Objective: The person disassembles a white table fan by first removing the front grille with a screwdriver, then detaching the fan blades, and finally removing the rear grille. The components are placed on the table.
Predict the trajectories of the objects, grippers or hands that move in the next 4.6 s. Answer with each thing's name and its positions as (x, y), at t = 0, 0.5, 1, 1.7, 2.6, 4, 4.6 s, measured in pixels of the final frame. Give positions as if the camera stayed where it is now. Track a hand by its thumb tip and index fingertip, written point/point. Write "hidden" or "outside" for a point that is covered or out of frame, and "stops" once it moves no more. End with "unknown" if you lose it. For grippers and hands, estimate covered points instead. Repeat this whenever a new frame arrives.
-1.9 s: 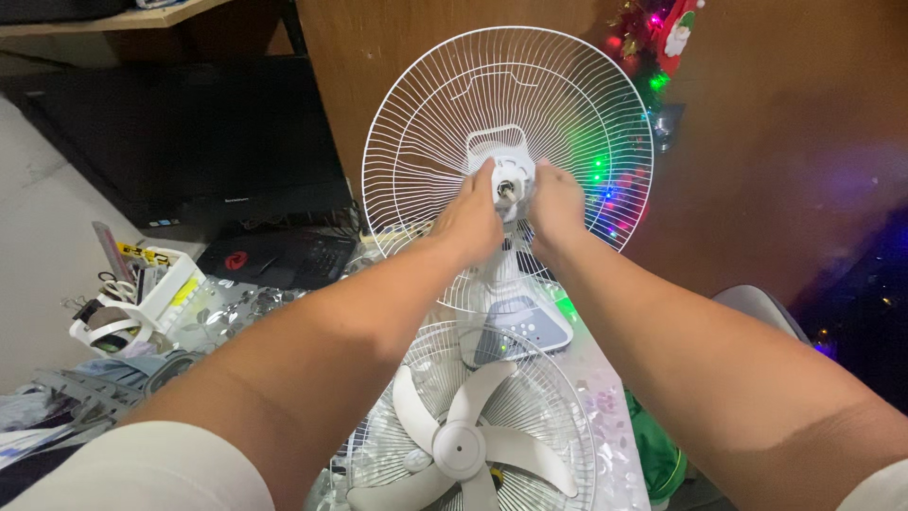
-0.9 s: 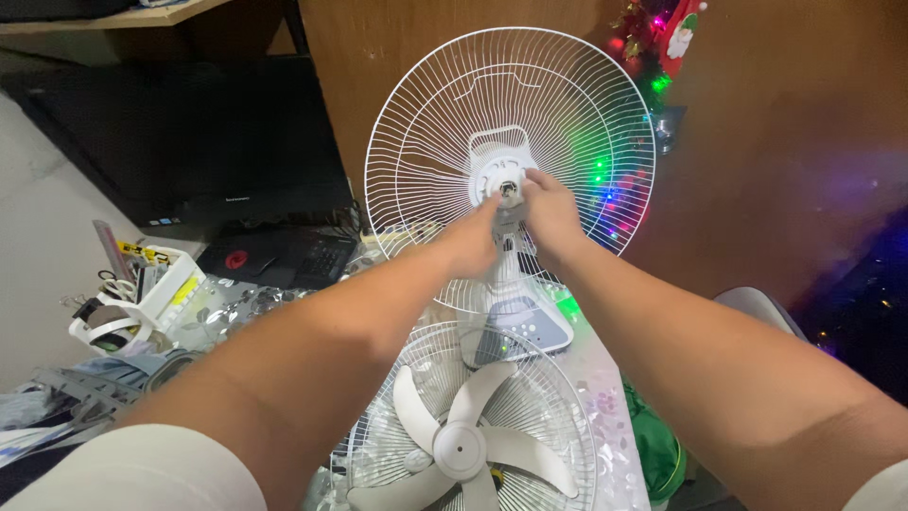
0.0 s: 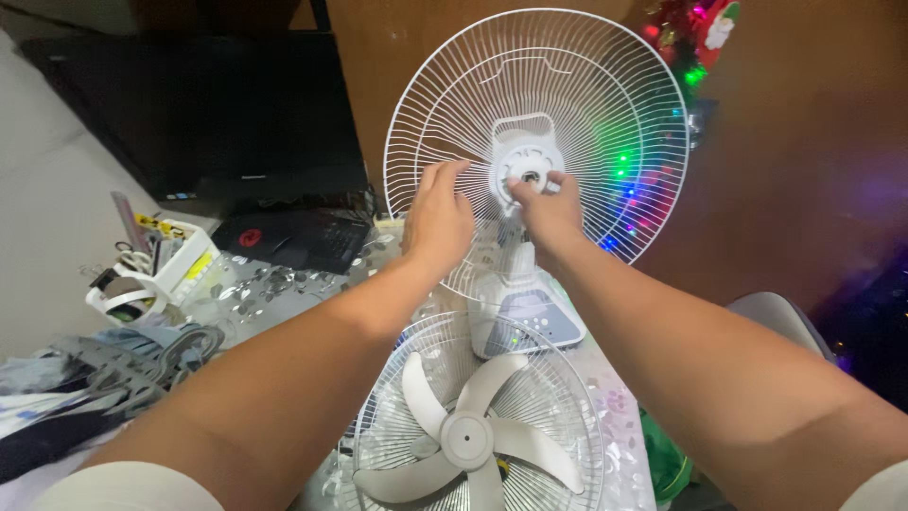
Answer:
white plastic lock nut: (529, 177) (514, 179) (539, 181) (537, 182) (524, 207) (529, 368) (525, 394)
left hand: (459, 196)/(463, 162) (476, 213)/(479, 177) (524, 202)/(532, 154) (509, 204)/(515, 154) (510, 223)/(501, 218) (524, 410)/(517, 379) (498, 278)/(495, 273)
right hand: (513, 185)/(545, 175) (501, 197)/(502, 168) (559, 190)/(547, 195) (557, 185)/(546, 188) (542, 205)/(536, 188) (545, 393)/(537, 377) (542, 285)/(545, 270)

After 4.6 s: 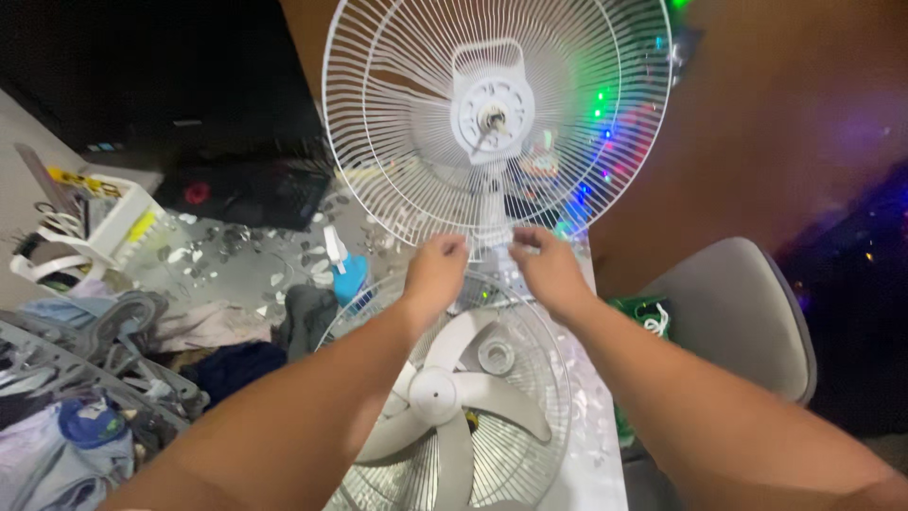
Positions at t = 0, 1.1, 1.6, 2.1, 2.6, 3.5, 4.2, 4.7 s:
white wire rear fan grille: (494, 105) (494, 105) (494, 118) (490, 127) (484, 156) (444, 358) (446, 389) (447, 395)
left hand: (465, 243)/(463, 237) (385, 145)/(373, 122) (342, 144)/(305, 99) (323, 158)/(317, 117) (292, 179)/(284, 144) (292, 399)/(283, 362) (316, 415)/(306, 386) (365, 397)/(356, 367)
right hand: (514, 251)/(518, 234) (586, 156)/(604, 126) (635, 164)/(663, 127) (633, 168)/(677, 128) (653, 198)/(681, 151) (591, 362)/(600, 320) (573, 398)/(580, 356) (577, 377)/(582, 342)

